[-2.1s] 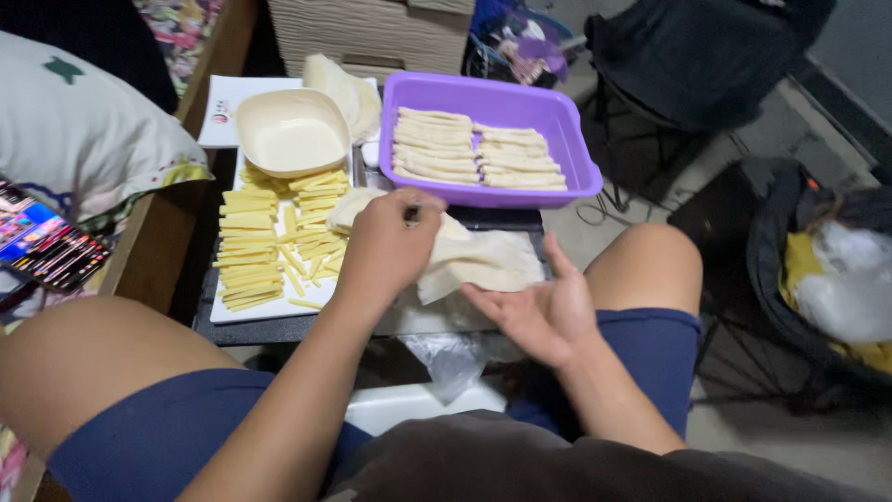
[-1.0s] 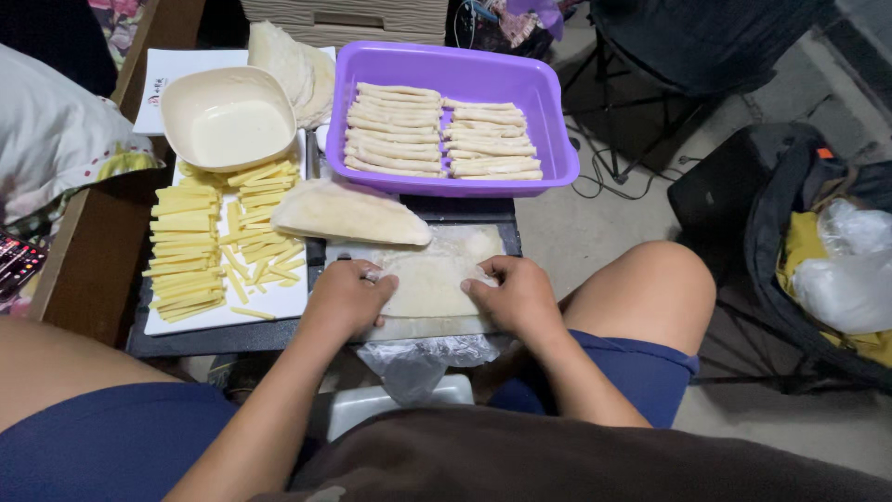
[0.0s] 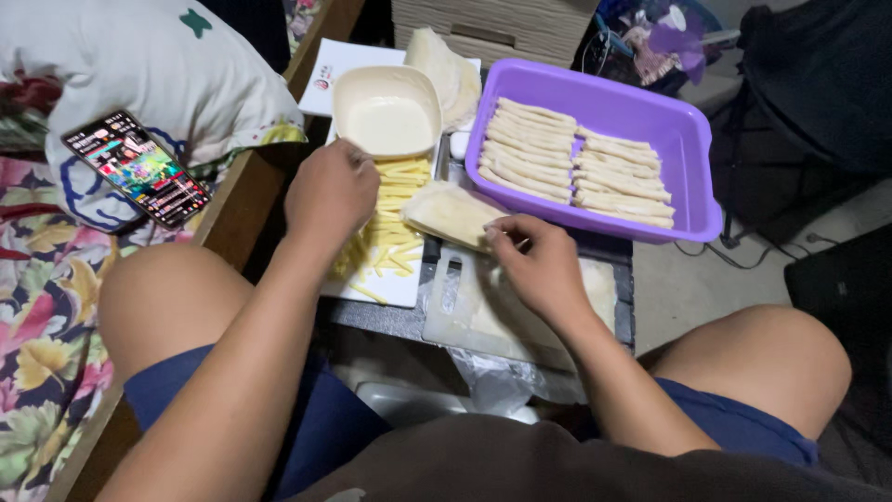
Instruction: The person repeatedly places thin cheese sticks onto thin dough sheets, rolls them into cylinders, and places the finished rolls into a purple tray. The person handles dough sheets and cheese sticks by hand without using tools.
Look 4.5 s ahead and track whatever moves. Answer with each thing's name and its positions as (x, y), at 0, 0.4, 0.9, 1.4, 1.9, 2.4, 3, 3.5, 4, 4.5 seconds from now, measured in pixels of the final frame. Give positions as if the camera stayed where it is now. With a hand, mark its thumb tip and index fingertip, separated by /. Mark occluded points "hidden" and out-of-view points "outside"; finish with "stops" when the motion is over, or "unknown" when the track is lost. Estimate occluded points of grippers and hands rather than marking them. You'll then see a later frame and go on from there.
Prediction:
left hand: (366, 168)/(361, 167) (413, 151)/(401, 155) (498, 208)/(510, 219) (567, 333)/(579, 319) (581, 342)/(592, 332) (541, 310)/(538, 275) (575, 342)/(580, 312) (443, 191)/(435, 176) (415, 155)/(390, 156) (401, 156)/(430, 167)
right hand: (492, 234)/(492, 228) (485, 233)/(484, 230) (611, 249)/(606, 237) (628, 253)/(626, 237) (619, 257)/(617, 240) (610, 259)/(610, 244) (613, 260)/(611, 245) (526, 227)/(520, 214) (461, 203)/(457, 191) (563, 223)/(557, 206)

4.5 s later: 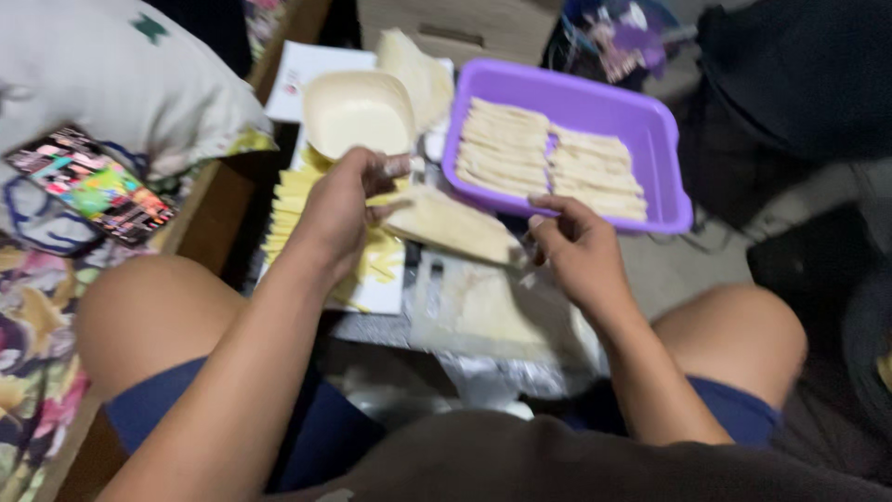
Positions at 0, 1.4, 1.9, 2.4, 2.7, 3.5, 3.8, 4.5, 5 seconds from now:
left hand: (373, 164)/(403, 174) (510, 338)/(503, 297) (479, 349)/(467, 328) (468, 347)/(461, 326) (470, 365)/(458, 343) (556, 342)/(557, 308) (553, 373)/(556, 363) (267, 257)/(265, 246) (284, 253)/(277, 241)
right hand: (537, 224)/(531, 207) (554, 265)/(548, 248) (547, 264)/(543, 246) (539, 265)/(535, 250) (594, 237)/(571, 239) (597, 276)/(578, 269) (582, 272)/(569, 264) (319, 262)/(320, 245) (312, 252)/(318, 244)

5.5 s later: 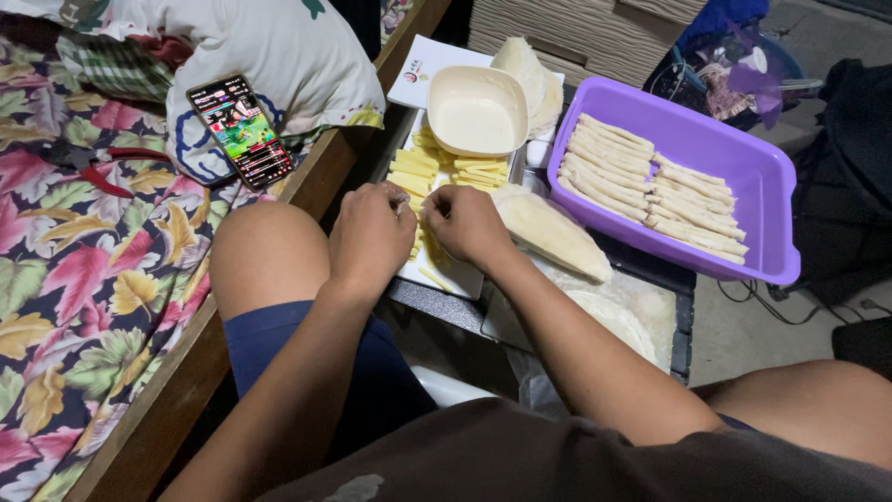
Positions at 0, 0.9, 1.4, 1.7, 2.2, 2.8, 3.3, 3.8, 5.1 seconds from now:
thin yellow cheese stick: hidden (506, 227) (624, 300) (617, 304) (624, 304) (599, 297) (601, 316) (610, 321) (609, 335)
thin yellow cheese stick: hidden hidden (452, 215) (551, 262) (605, 324) (597, 330) (591, 334) (599, 344) (593, 329)
left hand: (406, 207)/(399, 199) (419, 225)/(413, 211) (451, 187)/(443, 183) (555, 236)/(561, 248) (618, 296)/(614, 299) (508, 256)/(500, 241) (581, 321)/(577, 308) (592, 340)/(587, 331) (592, 336)/(588, 323)
right hand: (427, 213)/(432, 209) (522, 238)/(516, 258) (644, 312)/(634, 320) (636, 316)/(629, 322) (620, 312)/(613, 313) (601, 304)/(590, 304) (625, 319)/(617, 312) (623, 331)/(630, 324) (621, 347)/(628, 335)

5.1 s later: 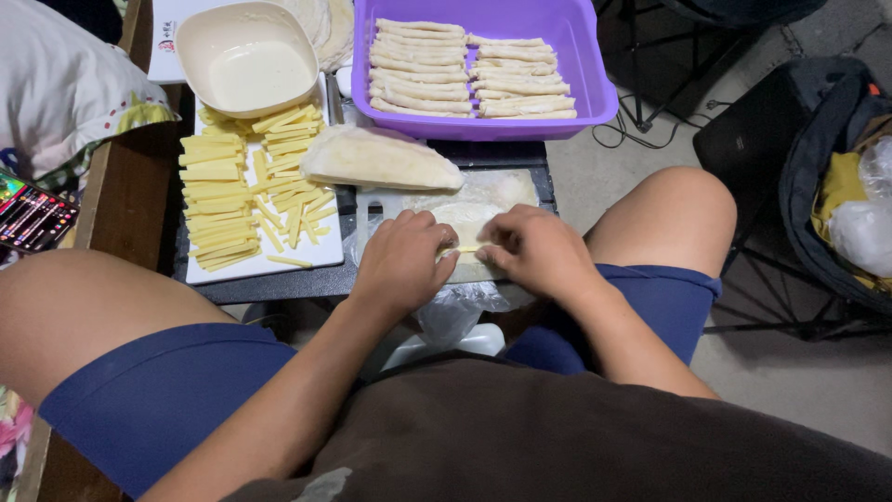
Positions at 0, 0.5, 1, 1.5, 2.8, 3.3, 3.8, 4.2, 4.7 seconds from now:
left hand: (455, 257)/(450, 245) (399, 227)/(394, 219) (452, 255)/(446, 250) (453, 257)/(447, 243) (411, 249)/(390, 258) (423, 249)/(407, 242) (426, 245)/(418, 226) (421, 242)/(407, 222) (406, 230)/(397, 200)
right hand: (488, 256)/(493, 241) (502, 229)/(502, 223) (491, 251)/(495, 241) (487, 257)/(493, 237) (453, 267)/(449, 255) (451, 268)/(446, 255) (454, 267)/(447, 255) (451, 277)/(441, 265) (453, 280)/(440, 267)

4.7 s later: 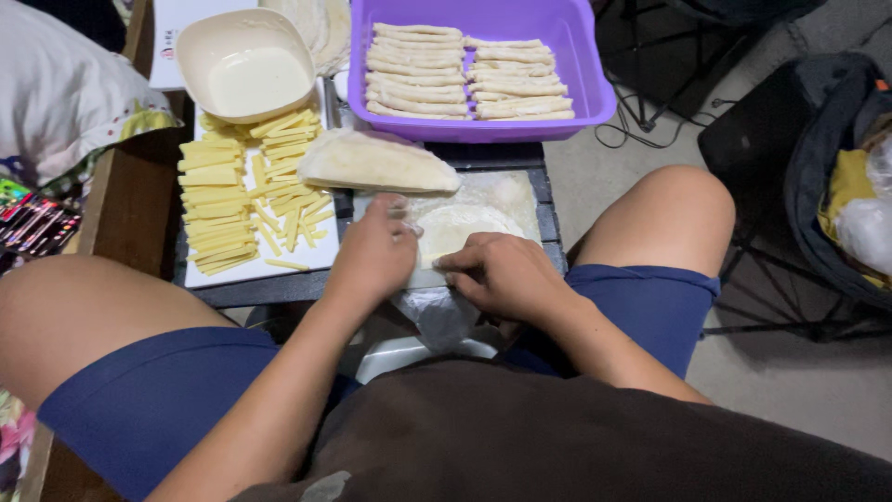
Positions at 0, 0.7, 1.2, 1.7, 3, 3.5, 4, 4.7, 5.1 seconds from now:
thin dough sheet: (454, 234) (483, 237) (516, 244) (517, 245) (513, 243) (505, 244) (506, 238) (474, 231) (430, 224)
left hand: (408, 231)/(398, 202) (436, 230)/(435, 206) (514, 229)/(516, 220) (523, 232)/(524, 224) (514, 237)/(529, 222) (498, 225)/(508, 231) (492, 225)/(508, 223) (451, 204)/(472, 191) (415, 263)/(414, 250)
right hand: (454, 281)/(442, 268) (535, 250)/(545, 253) (551, 241)/(548, 236) (537, 254)/(549, 241) (531, 248)/(539, 236) (529, 245)/(529, 231) (519, 252)/(527, 239) (506, 237)/(519, 240) (451, 254)/(436, 238)

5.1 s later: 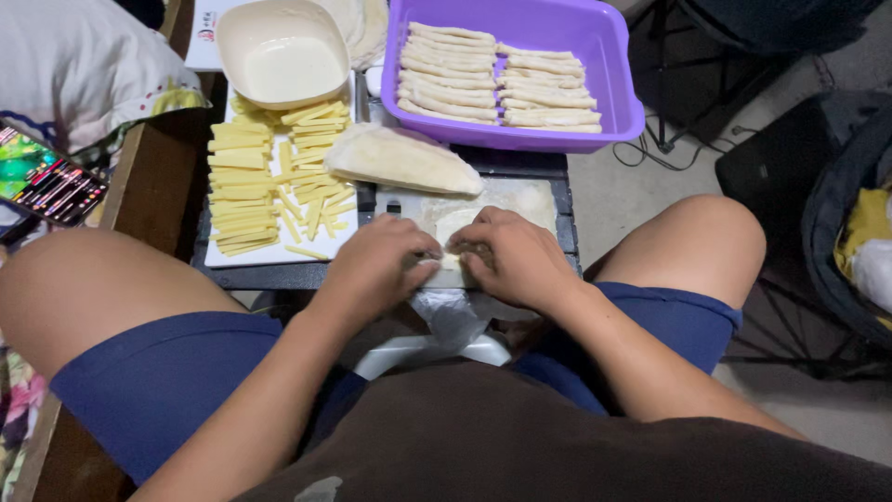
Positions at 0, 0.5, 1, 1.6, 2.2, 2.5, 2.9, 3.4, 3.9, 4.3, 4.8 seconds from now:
thin dough sheet: (452, 231) (455, 230) (466, 236) (477, 236) (473, 236) (473, 232) (469, 229) (475, 230) (475, 234) (475, 232) (501, 236)
thin yellow cheese stick: (531, 253) (508, 254) (487, 255) (503, 254) hidden hidden hidden hidden hidden hidden hidden
left hand: (435, 270)/(434, 257) (437, 255)/(433, 250) (446, 259)/(436, 254) (439, 249)/(428, 249) (437, 248)/(425, 248) (438, 239)/(427, 240) (407, 152)/(403, 139) (336, 84)/(323, 87) (334, 81)/(318, 88) (440, 176)/(448, 157) (488, 248)/(492, 219)
right hand: (471, 263)/(456, 246) (457, 273)/(456, 252) (499, 233)/(489, 220) (519, 273)/(516, 248) (515, 249)/(511, 230) (523, 246)/(511, 237) (515, 245)/(509, 239) (522, 249)/(516, 241) (520, 252)/(515, 243) (523, 251)/(516, 242) (524, 258)/(516, 248)

